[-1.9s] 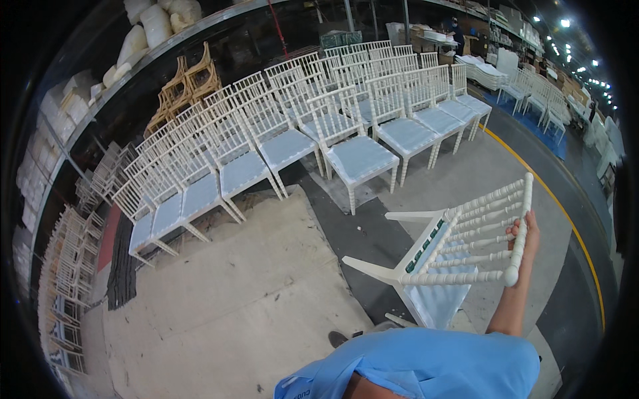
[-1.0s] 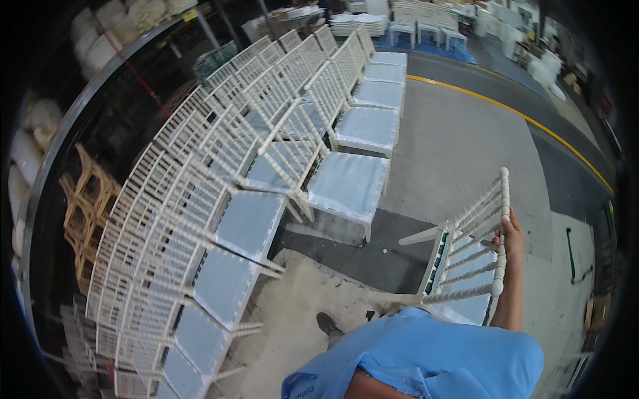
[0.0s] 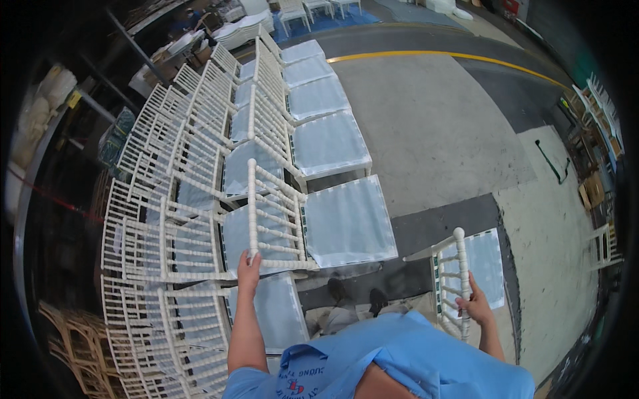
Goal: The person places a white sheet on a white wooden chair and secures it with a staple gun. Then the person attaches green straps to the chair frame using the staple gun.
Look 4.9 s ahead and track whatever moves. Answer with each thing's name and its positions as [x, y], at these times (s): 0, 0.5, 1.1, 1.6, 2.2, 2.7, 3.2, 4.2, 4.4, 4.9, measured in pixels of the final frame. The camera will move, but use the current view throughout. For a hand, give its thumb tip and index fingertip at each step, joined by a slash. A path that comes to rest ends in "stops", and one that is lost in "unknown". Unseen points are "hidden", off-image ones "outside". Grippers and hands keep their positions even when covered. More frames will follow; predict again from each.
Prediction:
white spindle chair with covered seat: [464, 276] [468, 270] [465, 276] [447, 272] [454, 275] [367, 303] [338, 292] [337, 281] stops
white spindle chair with covered seat: [327, 222] [325, 217] [331, 210] [357, 225] stops
left hand: [259, 253]/[247, 248] [265, 239]/[262, 237] [256, 231]/[241, 222] [451, 296]/[448, 289] [511, 311]/[502, 298] [403, 375]/[391, 354] [294, 350]/[286, 331] [296, 340]/[289, 332] [409, 324]/[407, 314] [502, 285]/[496, 281]
right hand: [459, 300]/[469, 270] [458, 291]/[469, 279] [456, 290]/[467, 282] [490, 331]/[491, 323] [481, 360]/[469, 360] [365, 371]/[355, 366] [356, 357]/[355, 350] [444, 366]/[443, 365] [464, 375]/[461, 378] [545, 351]/[543, 351]

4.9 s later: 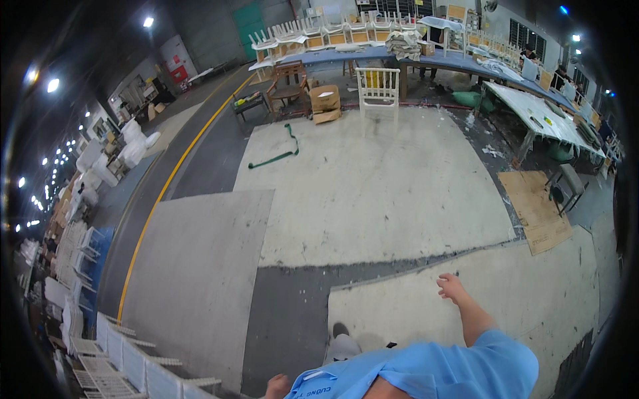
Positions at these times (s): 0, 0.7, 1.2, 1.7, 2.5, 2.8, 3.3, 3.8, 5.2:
white seatless chair frame: [378, 93] [378, 93] [378, 93] [376, 88] [358, 84] [319, 89] [275, 112] [272, 126] [278, 129]
left hand: [291, 370]/[290, 366] [327, 171]/[326, 174] [319, 165]/[317, 171] [308, 109]/[305, 114] [318, 121]/[317, 128] [307, 120]/[306, 126] [296, 130]/[297, 135] [270, 102]/[267, 109] [279, 95]/[282, 98]
right hand: [438, 282]/[440, 277] [429, 239]/[432, 244] [410, 99]/[412, 99] [380, 74]/[379, 68] [354, 56]/[354, 55] [319, 54]/[319, 53] [266, 85]/[264, 85] [272, 97]/[267, 100] [280, 83]/[280, 85]

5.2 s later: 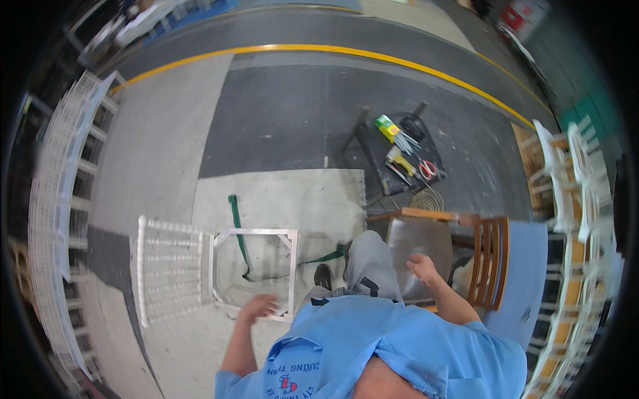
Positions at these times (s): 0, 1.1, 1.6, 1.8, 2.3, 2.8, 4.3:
green webbing strap: [248, 271] [248, 271] [254, 281] [255, 281] [267, 277] stops
left hand: [273, 297]/[274, 298] [342, 277]/[340, 274] [341, 292]/[335, 287] [363, 294]/[356, 291] [421, 300]/[411, 301] [437, 302]/[433, 304] [328, 337]/[316, 345]
right hand: [409, 263]/[411, 258] [349, 243]/[348, 241] [344, 256]/[346, 254] [338, 255]/[340, 253] [332, 252]/[334, 249] [339, 255]/[342, 251] [339, 255]/[341, 252]

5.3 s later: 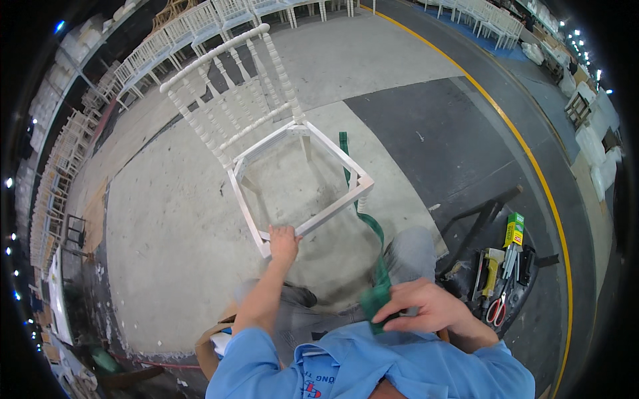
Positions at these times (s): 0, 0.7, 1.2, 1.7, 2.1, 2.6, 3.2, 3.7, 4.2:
white seatless chair frame: [280, 160] [275, 196] [282, 183] [297, 199] [299, 188] stops
green webbing strap: [371, 221] [341, 262] [334, 274] [324, 286] [330, 294] [320, 282] [317, 272] [309, 253] [307, 247]
left hand: [300, 237]/[292, 232] [300, 267]/[306, 266] [302, 278]/[308, 273] [304, 271]/[310, 265] [297, 270]/[301, 265] [302, 279]/[307, 277] [305, 269]/[302, 265] [266, 218]/[261, 216] [265, 210]/[256, 201]
right hand: [391, 325]/[381, 319] [325, 291]/[318, 286] [337, 265]/[343, 251] [342, 274]/[340, 271] [336, 292]/[328, 286] [316, 271]/[313, 266] [315, 260]/[312, 257] [269, 200]/[270, 200] [263, 194]/[267, 195]

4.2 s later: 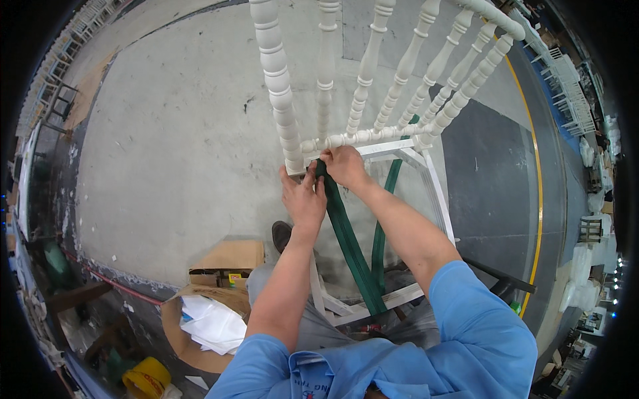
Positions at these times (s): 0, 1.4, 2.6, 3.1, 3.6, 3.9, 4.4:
green webbing strap: [352, 251] [334, 253] [360, 259] stops
yellow pneumatic staple gun: hidden [484, 336] [357, 190] [346, 183] [342, 186] [338, 186] [346, 187]
left hand: [318, 179]/[311, 162] [312, 175]/[309, 158] [325, 180]/[318, 160] [323, 182]/[318, 161] [318, 183]/[318, 168] stops
right hand: [321, 154]/[324, 156] [482, 339]/[484, 340] [341, 171]/[346, 176] [331, 166]/[339, 170] [326, 166]/[335, 176] [324, 170]/[332, 176] [329, 171]/[336, 176]

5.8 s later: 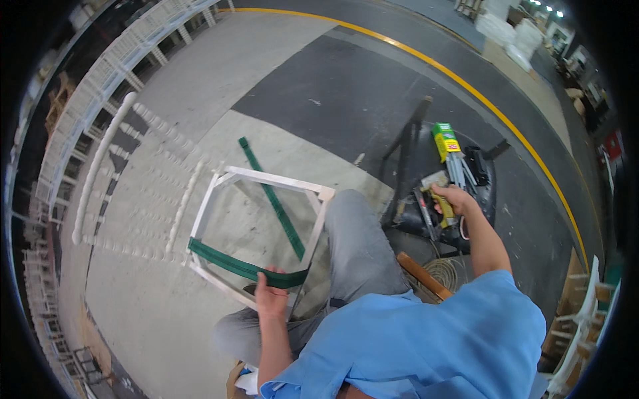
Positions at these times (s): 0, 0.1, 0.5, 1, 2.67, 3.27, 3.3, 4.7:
green webbing strap: [265, 276] [268, 284] [273, 288] [279, 277] [260, 256] [255, 266] [255, 265] [268, 280]
left hand: [258, 273]/[267, 269] [279, 283]/[290, 280] [294, 292]/[306, 285] [291, 278]/[299, 273] [292, 274]/[269, 259] [292, 281]/[268, 267] [292, 280]/[268, 266] [278, 270]/[280, 272]
right hand: [428, 185]/[430, 193] [430, 191]/[437, 193] [424, 186]/[429, 173] [381, 216]/[380, 209] [303, 269]/[302, 267] [279, 268]/[276, 276] [278, 266]/[275, 274] [260, 257]/[261, 265]

